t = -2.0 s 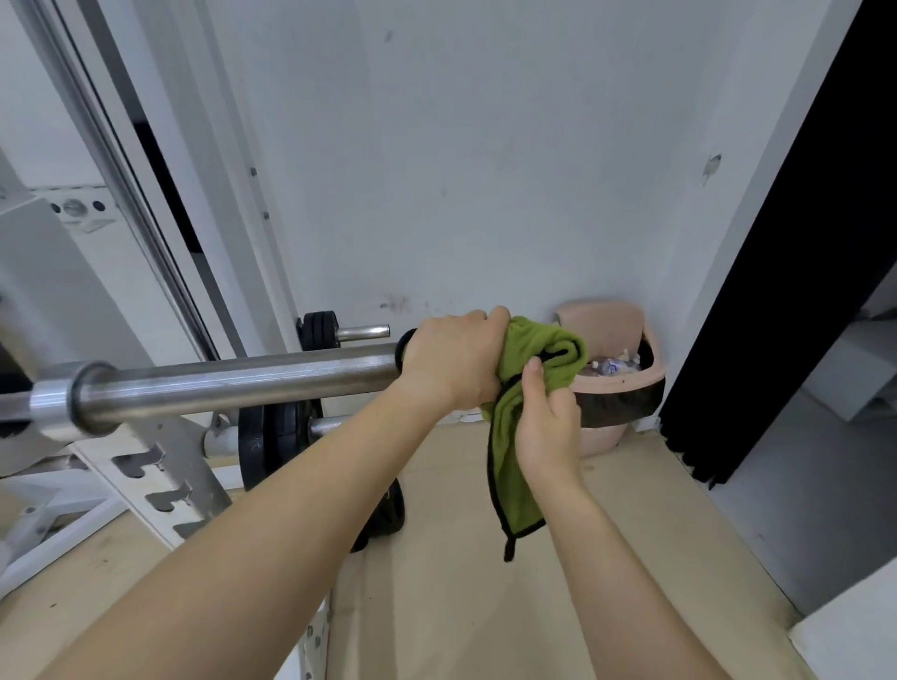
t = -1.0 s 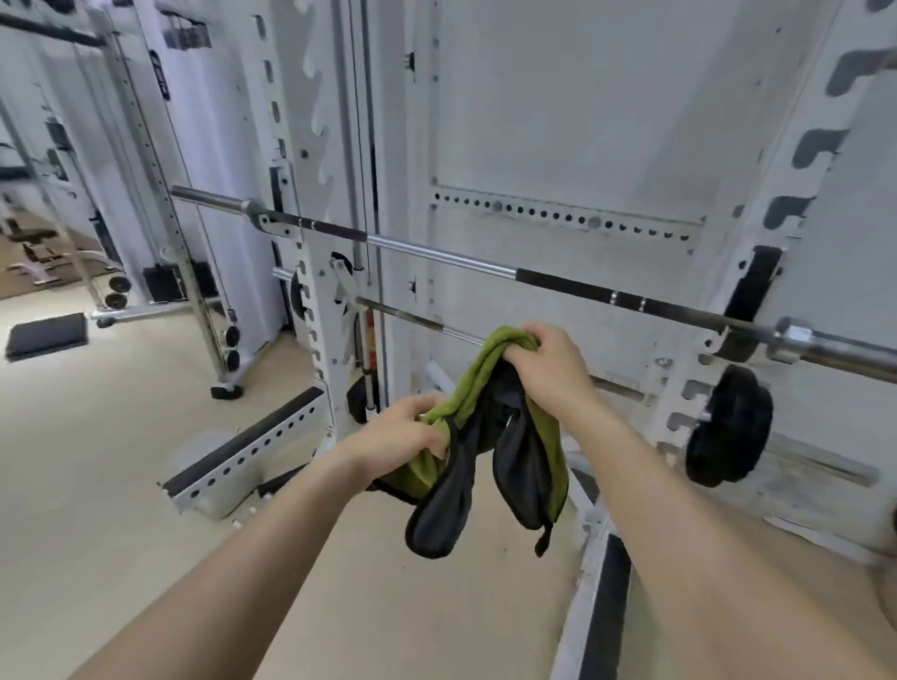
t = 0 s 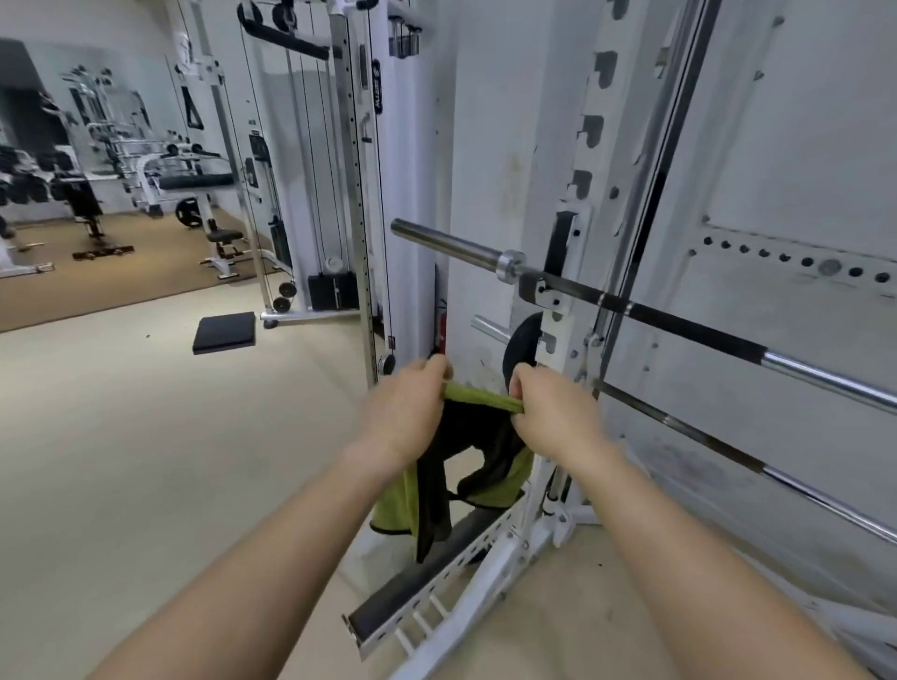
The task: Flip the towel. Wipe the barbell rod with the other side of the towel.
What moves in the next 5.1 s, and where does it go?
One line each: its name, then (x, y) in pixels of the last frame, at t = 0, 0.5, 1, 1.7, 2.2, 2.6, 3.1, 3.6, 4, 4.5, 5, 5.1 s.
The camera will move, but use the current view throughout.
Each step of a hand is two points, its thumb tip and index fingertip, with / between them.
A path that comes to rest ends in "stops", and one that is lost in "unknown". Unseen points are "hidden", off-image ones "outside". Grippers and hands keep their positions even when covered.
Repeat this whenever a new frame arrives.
green and dark gray towel: (455, 442) (374, 324) (395, 248) (425, 240) (450, 253) (457, 255) (467, 258) (466, 260) (460, 262) (452, 254) (418, 250) (434, 253)
left hand: (430, 388)/(447, 370) (340, 285)/(339, 306) (368, 200)/(367, 194) (421, 222)/(420, 233) (449, 227)/(438, 242) (456, 230)/(447, 243) (467, 240)/(457, 250) (471, 244)/(461, 248) (472, 235)/(461, 245) (446, 229)/(438, 239) (430, 223)/(430, 232) (440, 228)/(442, 234)
right hand: (527, 409)/(518, 399) (435, 287)/(426, 295) (461, 199)/(474, 194) (432, 225)/(444, 242) (468, 236)/(483, 255) (474, 235)/(486, 254) (479, 226)/(491, 252) (481, 226)/(486, 251) (482, 227)/(484, 251) (475, 235)/(485, 252) (428, 224)/(437, 241) (448, 228)/(455, 246)

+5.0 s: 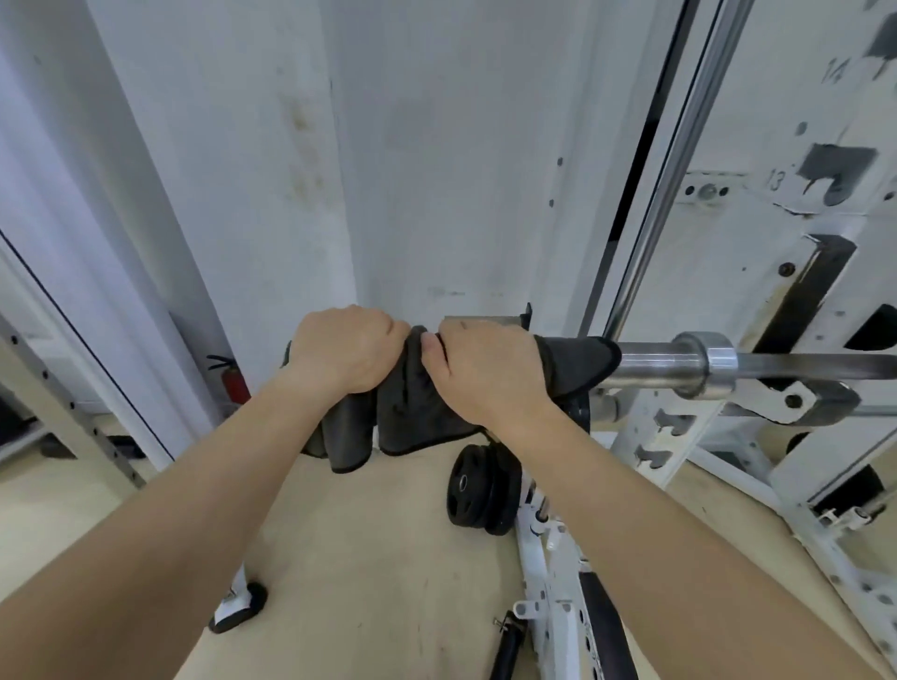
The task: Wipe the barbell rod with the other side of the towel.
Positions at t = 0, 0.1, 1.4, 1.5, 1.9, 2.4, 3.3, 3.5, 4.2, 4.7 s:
green and dark gray towel: (413, 400) (471, 390) (332, 406) (331, 407) (327, 419) (323, 411) (559, 395) (604, 383) (614, 392) (628, 397)
left hand: (399, 321)/(388, 334) (442, 325)/(431, 331) (295, 370)/(285, 333) (292, 371)/(288, 335) (284, 379)/(291, 350) (282, 370)/(286, 344) (568, 315)/(541, 339) (586, 332)/(572, 349) (629, 318)/(607, 344) (608, 337)/(598, 355)
right hand: (431, 334)/(458, 359) (503, 329)/(525, 359) (325, 326)/(345, 353) (327, 323)/(346, 353) (327, 322)/(346, 354) (323, 325)/(344, 352) (598, 322)/(627, 351) (644, 332)/(669, 351) (695, 337)/(684, 343) (681, 324)/(681, 345)

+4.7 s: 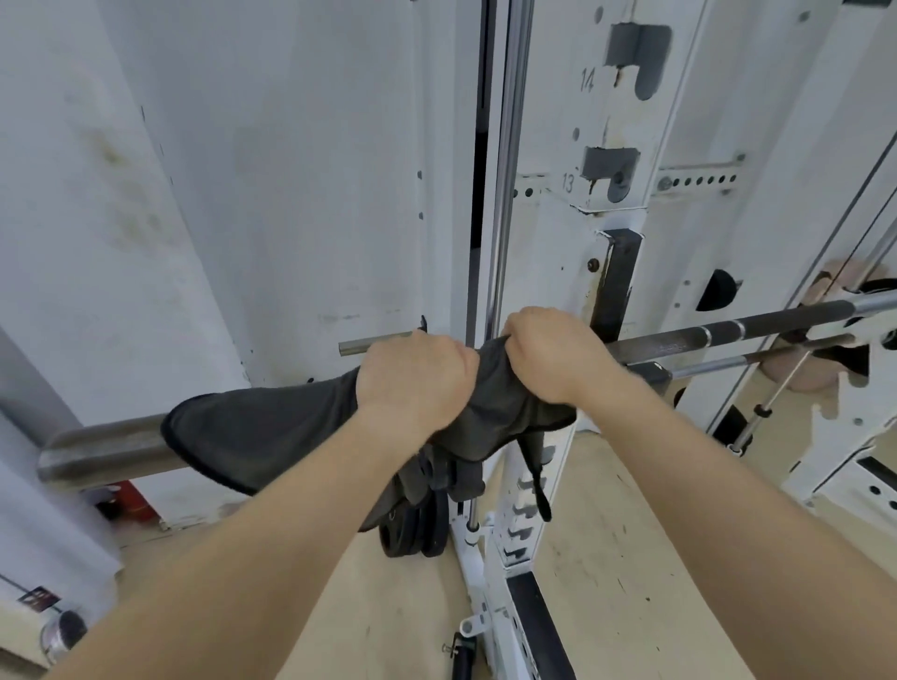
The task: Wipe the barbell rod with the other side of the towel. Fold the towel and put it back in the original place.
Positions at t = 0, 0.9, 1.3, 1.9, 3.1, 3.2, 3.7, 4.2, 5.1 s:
green and dark gray towel: (476, 414) (460, 427) (477, 424) (509, 464) outside outside outside outside hidden
left hand: (445, 356)/(436, 378) (461, 336)/(435, 378) (454, 345)/(437, 373) (476, 368)/(496, 355) outside outside unknown
right hand: (514, 330)/(520, 350) (498, 323)/(511, 349) (493, 328)/(507, 355) (508, 390)/(468, 354) outside outside outside outside unknown

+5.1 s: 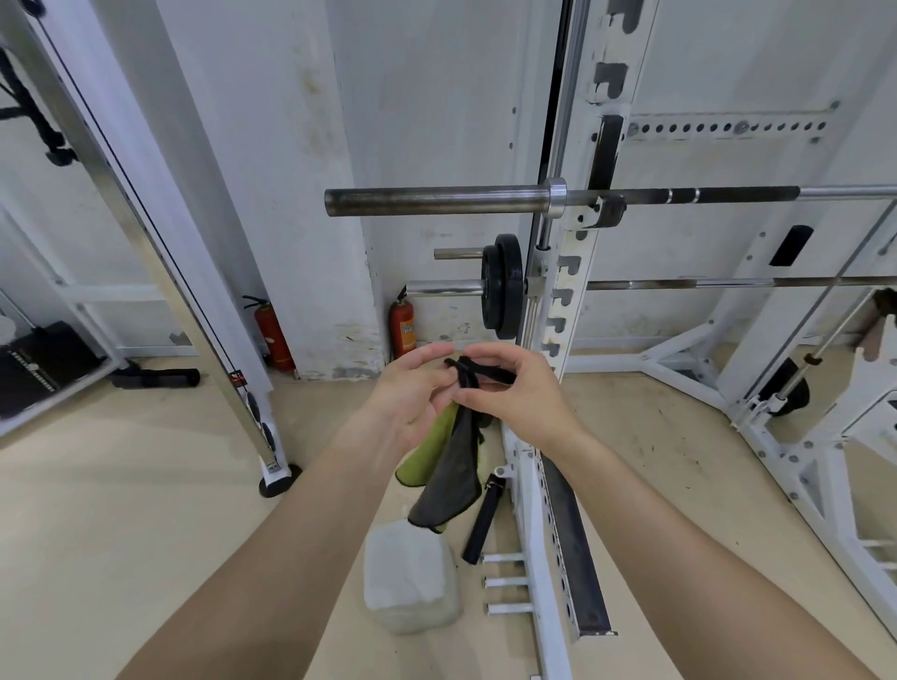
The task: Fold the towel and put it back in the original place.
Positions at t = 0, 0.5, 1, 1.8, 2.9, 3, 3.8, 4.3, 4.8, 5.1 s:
green and dark gray towel: (448, 456) (487, 423) (483, 405) (479, 421) (476, 418) (470, 427) (460, 404) (456, 445) (417, 434) (386, 449)
left hand: (452, 376)/(456, 349) (451, 436)/(436, 451) (394, 418)/(397, 419) (358, 414)/(349, 403) (353, 399)/(360, 391) (338, 402)/(342, 395) (365, 352)/(368, 356) (428, 367)/(438, 355) (387, 411)/(382, 379) (364, 415)/(360, 412)
right hand: (461, 392)/(463, 354) (480, 304)/(468, 282) (546, 306)/(536, 284) (527, 341)/(511, 317) (553, 328)/(550, 303) (542, 332)/(538, 307) (551, 335)/(558, 319) (453, 378)/(462, 347) (421, 366)/(415, 334) (419, 392)/(414, 378)

